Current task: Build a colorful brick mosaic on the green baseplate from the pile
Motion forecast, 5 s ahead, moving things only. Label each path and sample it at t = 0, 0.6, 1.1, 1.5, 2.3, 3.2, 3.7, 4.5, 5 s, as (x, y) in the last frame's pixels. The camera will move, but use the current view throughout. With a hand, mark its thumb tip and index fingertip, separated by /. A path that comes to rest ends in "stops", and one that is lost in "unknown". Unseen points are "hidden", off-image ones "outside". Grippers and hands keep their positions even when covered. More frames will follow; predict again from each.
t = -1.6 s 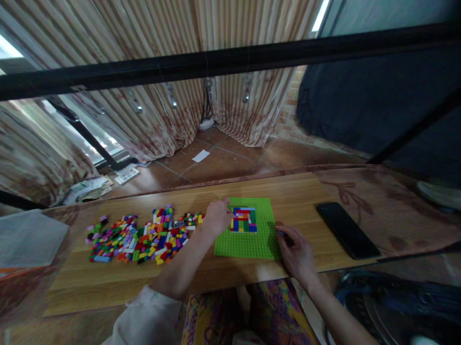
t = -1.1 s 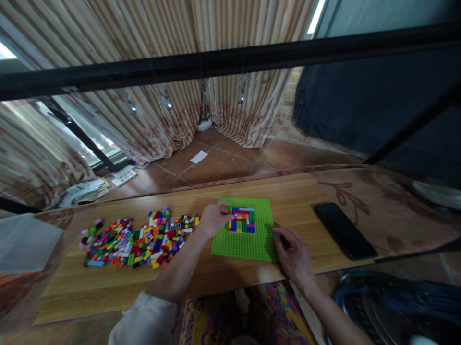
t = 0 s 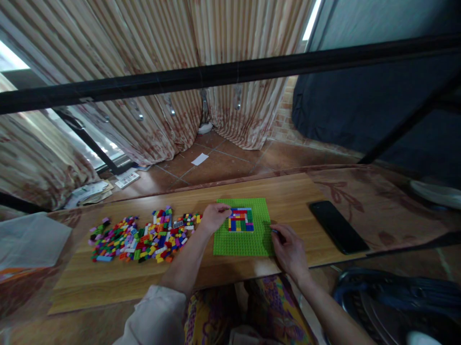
left hand: (230, 213)/(233, 211) (190, 233)/(195, 232) (193, 234)/(194, 234) (195, 230)/(199, 228) (227, 221)/(232, 222) (231, 220)/(234, 221) (232, 218)/(234, 220) (232, 217)/(230, 217) (230, 216)/(229, 218)

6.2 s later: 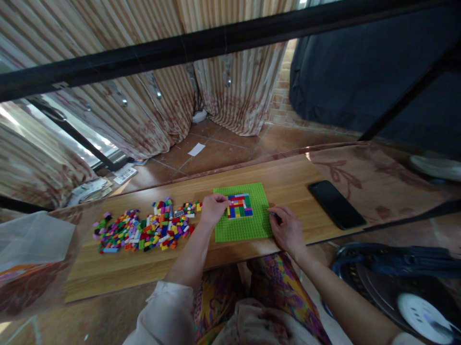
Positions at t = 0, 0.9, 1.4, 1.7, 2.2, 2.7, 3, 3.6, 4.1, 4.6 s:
small pink brick: hidden (203, 208) (214, 207) (221, 206) (228, 204) stops
left hand: (231, 203)/(229, 204) (188, 220)/(193, 217) (201, 208)/(205, 211) (220, 207)/(223, 208) (227, 206)/(230, 204) (224, 204)/(227, 202) (226, 201)/(228, 202) (227, 202)/(228, 202) (222, 209)/(226, 204) (223, 210)/(229, 205)
right hand: (272, 216)/(267, 213) (271, 216)/(268, 214) (271, 216)/(268, 213) (272, 216)/(268, 213) (272, 216)/(267, 212) (273, 216)/(267, 212) (272, 216)/(267, 212) (276, 213)/(270, 209) (241, 208)/(235, 204) (233, 204)/(232, 201)

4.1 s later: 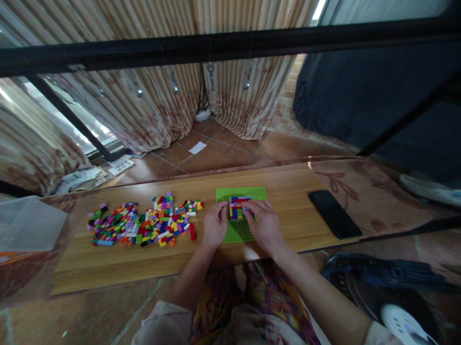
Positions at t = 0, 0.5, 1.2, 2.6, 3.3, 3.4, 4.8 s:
long red brick: (193, 231) (193, 231) (193, 231) (193, 231) (193, 231) (193, 231) (233, 234)
left hand: (224, 209)/(229, 204) (225, 210)/(231, 206) (226, 211)/(231, 206) (222, 223)/(226, 212) (116, 252)/(113, 242) (118, 246)/(115, 238) (118, 241)/(119, 234)
right hand: (245, 210)/(239, 205) (236, 205)/(234, 203) (240, 213)/(237, 204) (262, 242)/(258, 228) (242, 251)/(236, 243) (240, 250)/(235, 244) (239, 238)/(233, 234)

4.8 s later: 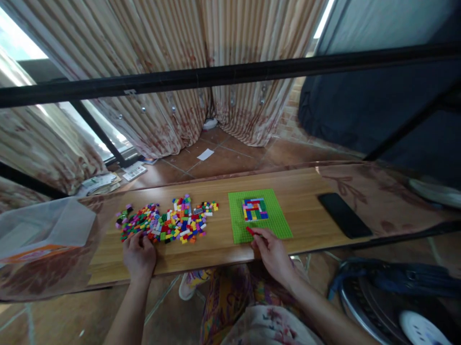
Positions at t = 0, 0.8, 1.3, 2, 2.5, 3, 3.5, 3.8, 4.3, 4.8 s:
long red brick: (250, 231) (259, 232) (258, 208) stops
right hand: (256, 235)/(250, 232) (266, 238)/(265, 243) (260, 211)/(261, 216) (255, 211)/(257, 215) (257, 209)/(252, 203) (256, 212)/(251, 205) (255, 212)/(250, 205) (271, 204)/(266, 196) (244, 228)/(238, 226) (211, 229)/(204, 230)

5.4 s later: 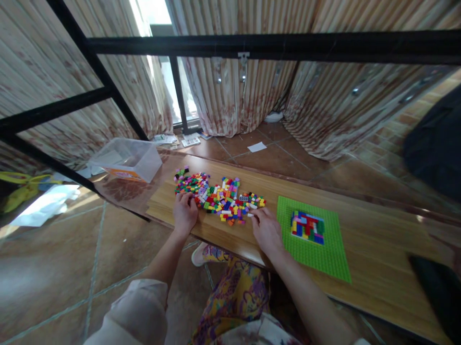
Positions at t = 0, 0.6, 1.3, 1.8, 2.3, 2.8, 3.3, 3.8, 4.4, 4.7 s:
small orange brick: hidden hidden (268, 253) hidden hidden hidden hidden hidden (332, 225) (318, 218)
small white brick: (250, 216) (250, 216) (250, 216) (250, 216) (250, 216) (250, 216) (250, 214) (268, 227) (266, 224) (264, 220)
left hand: (193, 199)/(195, 195) (193, 199)/(195, 195) (262, 248)/(261, 253) (301, 276)/(289, 280) (276, 236)/(269, 240) (250, 222)/(256, 218) (246, 214)/(251, 215) (264, 228)/(267, 230) (264, 226)/(267, 227) (263, 222)/(264, 224)
right hand: (254, 216)/(249, 214) (243, 223)/(238, 223) (274, 256)/(267, 242) (291, 277)/(280, 266) (338, 267)/(330, 260) (338, 257)/(331, 249) (331, 262)/(325, 255) (334, 244)/(324, 239) (336, 226)/(327, 225) (321, 220)/(313, 219)

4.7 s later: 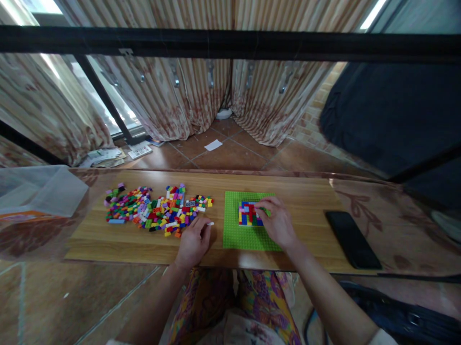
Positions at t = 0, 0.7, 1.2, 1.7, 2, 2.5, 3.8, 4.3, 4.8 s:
small white brick: (211, 223) (211, 223) (205, 227) stops
narrow white brick: (201, 209) (201, 209) (201, 209) (201, 209) (201, 212) (207, 211) (252, 211) (253, 211) hidden
left hand: (210, 226)/(212, 226) (210, 226)/(213, 227) (205, 232)/(209, 228) stops
right hand: (258, 208)/(253, 209) (254, 208)/(251, 209) (216, 217)/(213, 221) (201, 211)/(204, 213) (201, 211)/(202, 213) (211, 214)/(208, 214) (258, 215)/(253, 212) (265, 228)/(253, 210) (264, 227)/(252, 210)

